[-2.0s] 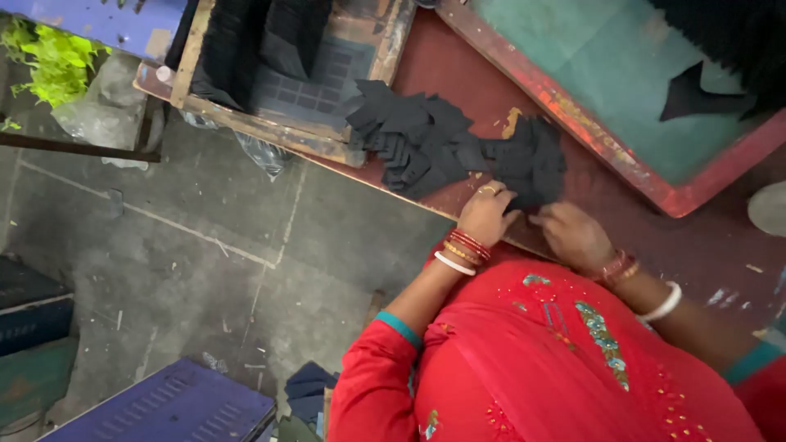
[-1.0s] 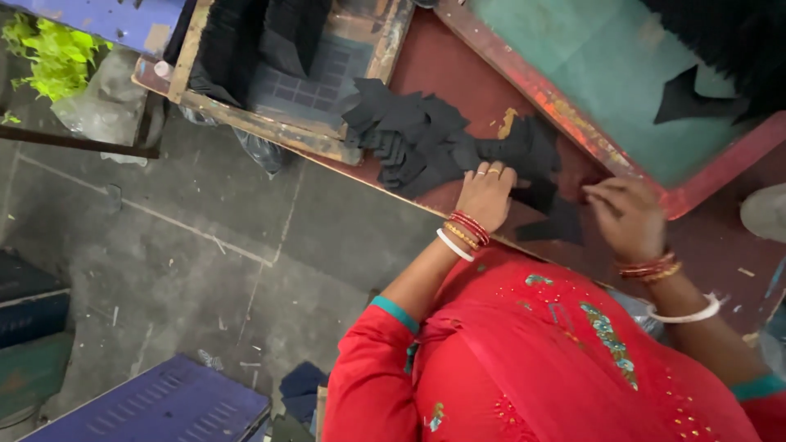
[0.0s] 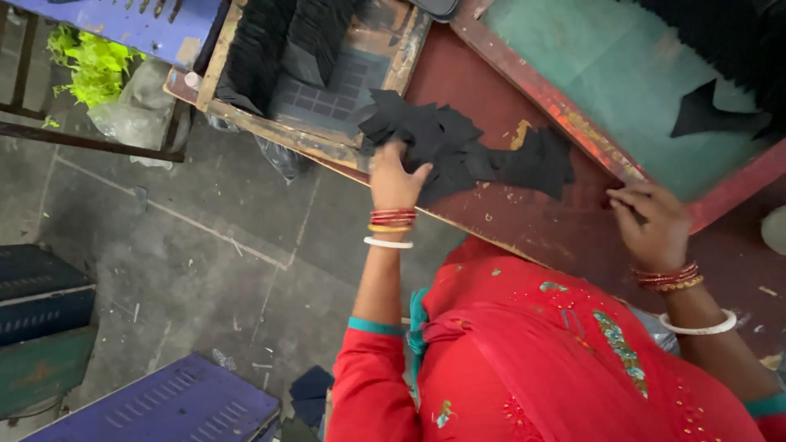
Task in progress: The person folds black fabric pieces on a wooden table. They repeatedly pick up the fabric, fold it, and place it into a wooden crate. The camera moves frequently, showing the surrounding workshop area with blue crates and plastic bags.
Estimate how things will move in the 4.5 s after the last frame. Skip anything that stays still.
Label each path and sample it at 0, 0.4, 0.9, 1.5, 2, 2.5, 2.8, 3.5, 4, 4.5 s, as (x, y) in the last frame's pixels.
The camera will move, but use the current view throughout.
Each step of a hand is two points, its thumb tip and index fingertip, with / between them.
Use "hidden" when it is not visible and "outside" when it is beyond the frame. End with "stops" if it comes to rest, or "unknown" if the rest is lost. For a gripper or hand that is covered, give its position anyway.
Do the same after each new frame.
left hand: (433, 165)/(402, 140) (537, 204)/(541, 179) (537, 203)/(535, 183) (559, 196)/(543, 166) (529, 198)/(531, 175) (487, 196)/(479, 175) (528, 206)/(525, 183) (496, 200)/(486, 182) (535, 200)/(527, 188) (491, 188)/(489, 177)
right hand: (616, 201)/(616, 195) (580, 180)/(582, 172) (565, 216)/(556, 202) (586, 157)/(574, 149) (551, 178)/(544, 162) (597, 201)/(592, 186) (558, 185)/(555, 169) (587, 209)/(584, 195) (552, 188)/(545, 177) (598, 209)/(595, 198)

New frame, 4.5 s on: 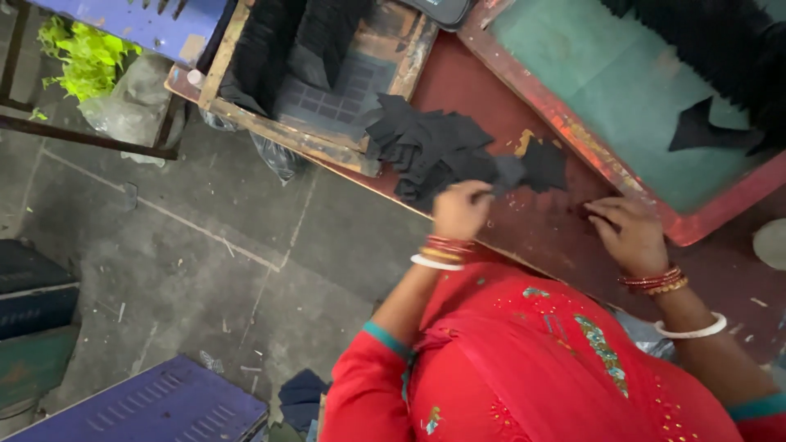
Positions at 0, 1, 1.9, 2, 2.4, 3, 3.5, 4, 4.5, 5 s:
bundle of black fabric pieces: (457, 152) (457, 152) (457, 152) (457, 152) (457, 152) (457, 152) (457, 152) (444, 180) (456, 178) (449, 194)
left hand: (489, 197)/(487, 185) (529, 205)/(526, 185) (520, 223)/(515, 214) (522, 222)/(522, 198) (451, 197)/(448, 190) (500, 191)/(498, 169) (491, 202)/(482, 188) (486, 210)/(429, 176) (476, 212)/(425, 161) (461, 200)/(400, 162)
right hand: (594, 219)/(591, 207) (578, 220)/(573, 209) (550, 226)/(541, 217) (552, 243)/(539, 230) (572, 218)/(569, 205) (538, 225)/(528, 213) (538, 179)/(528, 147) (441, 141)/(436, 112) (494, 181)/(473, 143) (497, 191)/(474, 163)

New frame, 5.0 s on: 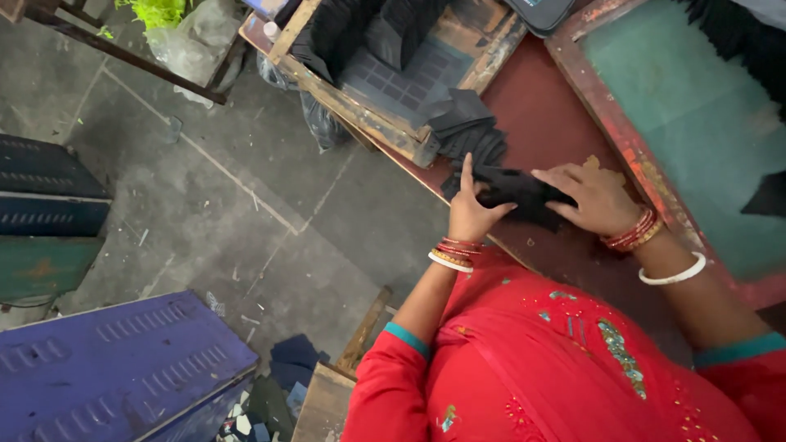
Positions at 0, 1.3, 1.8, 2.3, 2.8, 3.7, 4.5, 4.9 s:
bundle of black fabric pieces: (518, 194) (543, 188) (543, 192) (549, 195) (548, 207) (522, 186) (547, 204) (539, 200)
left hand: (511, 206)/(461, 152) (532, 210)/(494, 143) (526, 216)/(514, 180) (537, 217)/(529, 190) (544, 222)/(540, 189) (537, 204)/(531, 194) (503, 178)/(501, 178) (528, 221)/(525, 205)
right hand: (551, 207)/(537, 173) (552, 211)/(577, 155) (555, 209)/(570, 153) (564, 213)/(560, 162) (534, 167)/(523, 138) (539, 208)/(570, 161) (580, 226)/(593, 199) (545, 226)/(555, 199)

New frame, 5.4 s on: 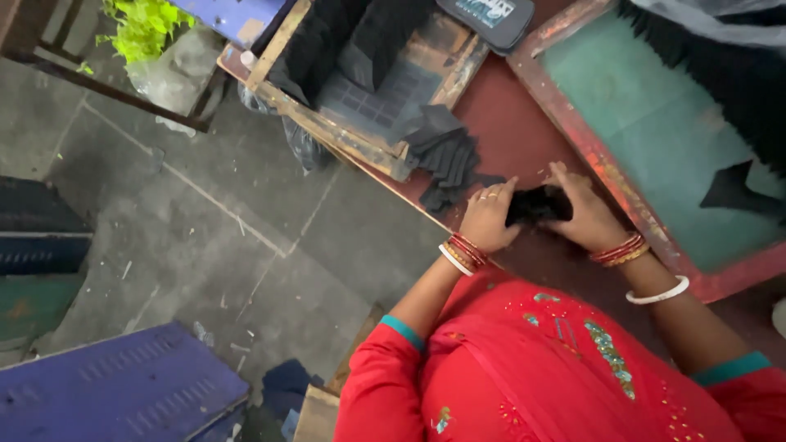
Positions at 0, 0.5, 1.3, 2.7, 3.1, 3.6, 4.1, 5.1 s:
bundle of black fabric pieces: (538, 205) (535, 188) (530, 183) (535, 173) (526, 159) (526, 171) (386, 90) (379, 95)
left hand: (518, 226)/(511, 176) (518, 213)/(507, 166) (523, 208)/(506, 169) (521, 197)/(517, 155) (524, 184)/(507, 146) (507, 191)/(515, 153) (353, 138)/(338, 118) (385, 127)/(362, 90)
right hand: (543, 222)/(555, 162) (547, 212)/(558, 153) (632, 136)/(653, 106) (537, 192)/(545, 151) (535, 182)/(543, 133) (517, 190)/(533, 154) (375, 102)/(397, 67) (502, 99)/(509, 91)

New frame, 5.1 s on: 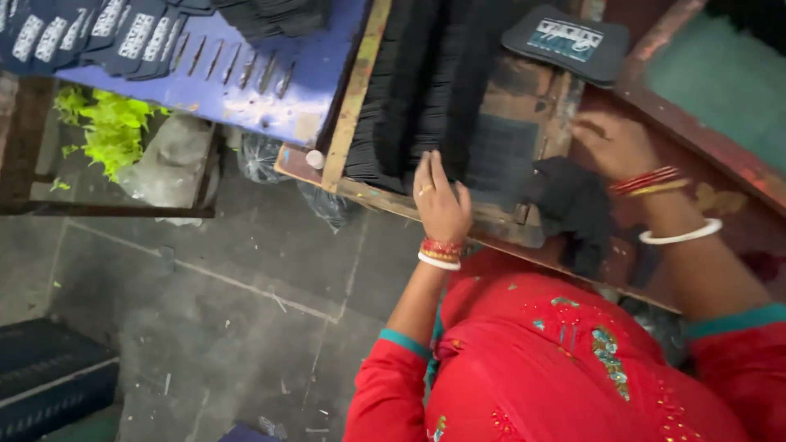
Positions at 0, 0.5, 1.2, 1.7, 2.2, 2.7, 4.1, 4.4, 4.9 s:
small bundle of black fabric pieces: (572, 206) (601, 207) (648, 224) (667, 225) (664, 227) (693, 219) (659, 221) (579, 217) (422, 177)
left hand: (459, 182)/(431, 152) (547, 194)/(525, 205) (606, 242)/(589, 210) (620, 235)/(566, 234) (630, 251)/(582, 220) (621, 235)/(607, 196) (597, 227)/(592, 189) (538, 217)/(540, 183) (422, 224)/(416, 213)
right hand: (575, 131)/(576, 119) (593, 160)/(591, 152) (603, 204)/(602, 194) (665, 249)/(653, 196) (642, 247)/(623, 182) (645, 229)/(651, 155) (616, 225)/(611, 178) (555, 215)/(556, 172) (440, 183)/(452, 143)

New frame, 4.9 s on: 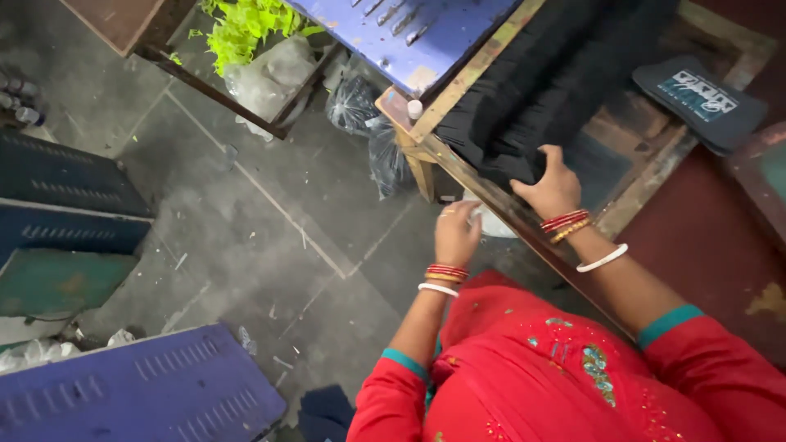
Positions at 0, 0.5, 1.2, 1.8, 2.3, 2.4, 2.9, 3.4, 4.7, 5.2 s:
small bundle of black fabric pieces: (518, 166) (517, 162) (531, 171) (540, 162) (540, 139) stops
single black fabric piece: (709, 346) (709, 346) (709, 346) (709, 346) (721, 299) (679, 249) (526, 160) hidden hidden hidden
left hand: (479, 214)/(478, 201) (506, 195)/(501, 173) (519, 197)/(516, 167) (511, 188)/(496, 163) (488, 198)/(484, 180) (481, 199)/(480, 185) (494, 206)/(495, 195) (568, 173)/(542, 122) (550, 116)/(530, 64) outside
right hand: (513, 183)/(544, 149) (518, 184)/(551, 135) (559, 210)/(537, 206) (754, 320)/(741, 302) (703, 311)/(703, 295) (664, 259)/(673, 247) (522, 176)/(532, 153) (583, 209)/(584, 202) (737, 298)/(738, 288) outside

